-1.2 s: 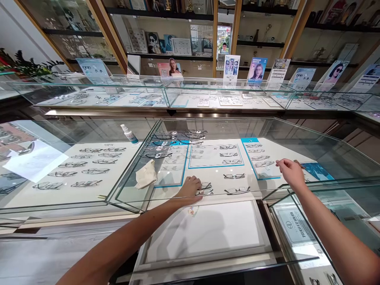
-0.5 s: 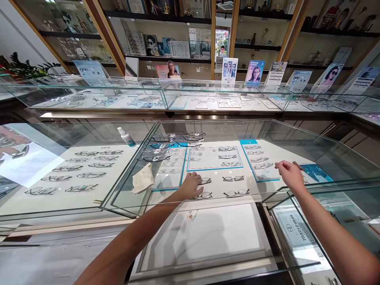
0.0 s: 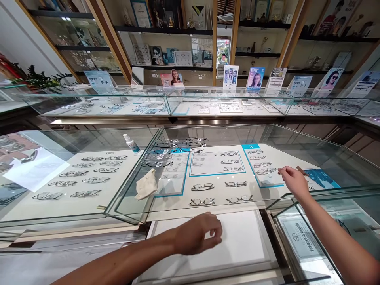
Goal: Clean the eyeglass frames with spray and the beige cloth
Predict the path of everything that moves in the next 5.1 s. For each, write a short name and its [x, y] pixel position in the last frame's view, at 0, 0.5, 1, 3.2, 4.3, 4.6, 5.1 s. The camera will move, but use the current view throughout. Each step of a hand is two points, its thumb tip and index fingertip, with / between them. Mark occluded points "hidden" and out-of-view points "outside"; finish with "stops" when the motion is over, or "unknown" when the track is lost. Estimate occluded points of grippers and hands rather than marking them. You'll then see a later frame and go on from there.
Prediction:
dark thin-rimmed eyeglasses: [195, 149] [195, 149] [198, 147] [205, 170] stops
dark thin-rimmed eyeglasses: [196, 144] [196, 144] [199, 143] [205, 167] [204, 161] stops
left hand: [220, 240]/[215, 240] [188, 151]/[189, 148] [193, 149]/[191, 149] [199, 170]/[203, 171] [206, 166]/[205, 166] [207, 167]/[205, 167] [210, 180]/[210, 182]

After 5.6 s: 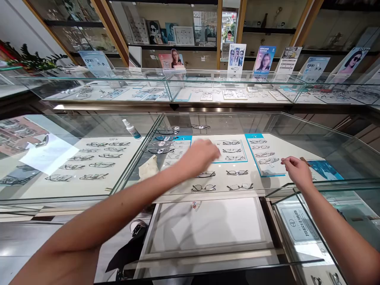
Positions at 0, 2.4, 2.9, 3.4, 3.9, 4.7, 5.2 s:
beige cleaning cloth: [148, 168] [148, 168] [148, 168] [148, 168] [122, 165] hidden hidden
dark thin-rimmed eyeglasses: [201, 127] [205, 143] stops
left hand: [215, 159]/[217, 163] [208, 147]/[207, 147] [211, 162]/[212, 162] [180, 177]/[175, 173] [109, 173]/[109, 167] [158, 151]/[159, 150] [157, 157]/[156, 156]

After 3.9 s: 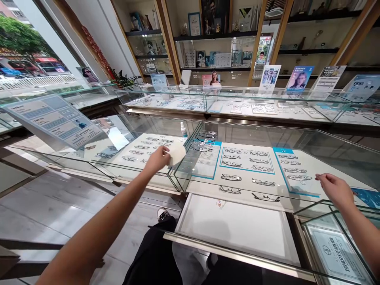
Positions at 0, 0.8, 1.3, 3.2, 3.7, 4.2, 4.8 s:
beige cleaning cloth: [176, 154] hidden hidden [162, 158] stops
black eyeglasses with tag: [202, 148] [205, 148] [204, 150] [208, 171] [206, 170] stops
black eyeglasses with tag: [204, 143] [207, 143] [205, 146] [209, 167] hidden hidden [206, 162]
left hand: [169, 157]/[169, 153] [200, 148]/[201, 147] [199, 152]/[198, 152] [204, 170]/[204, 172] [211, 170]/[207, 168] [210, 171]/[207, 170] [209, 144]/[207, 144]

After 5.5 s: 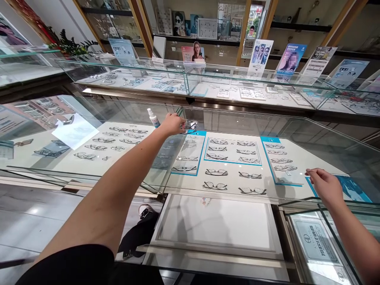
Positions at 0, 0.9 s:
bunch of two dark eyeglasses with tags: [189, 126] [205, 221]
left hand: [185, 131]/[182, 129] [194, 229]/[196, 225]

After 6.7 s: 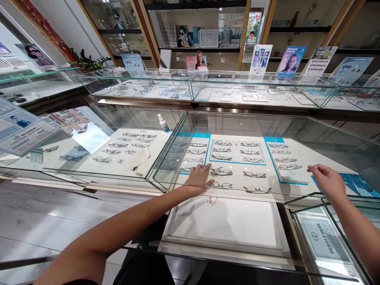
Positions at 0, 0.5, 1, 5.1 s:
left hand: [213, 181]/[213, 169] [208, 145]/[204, 141] [205, 139]/[201, 143] unknown

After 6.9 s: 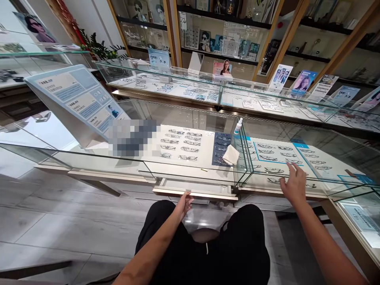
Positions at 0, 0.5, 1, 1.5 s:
beige cleaning cloth: [231, 155] [229, 155] [261, 152] [268, 163]
white drawer with glass front and blue packets: [196, 188] [192, 200] stops
left hand: [192, 191]/[189, 195] [199, 265]/[204, 258] [143, 147]/[139, 142] [146, 143]/[131, 138]
right hand: [282, 176]/[287, 162] [226, 162]/[226, 153] [265, 158]/[262, 151] [232, 183]/[229, 184]

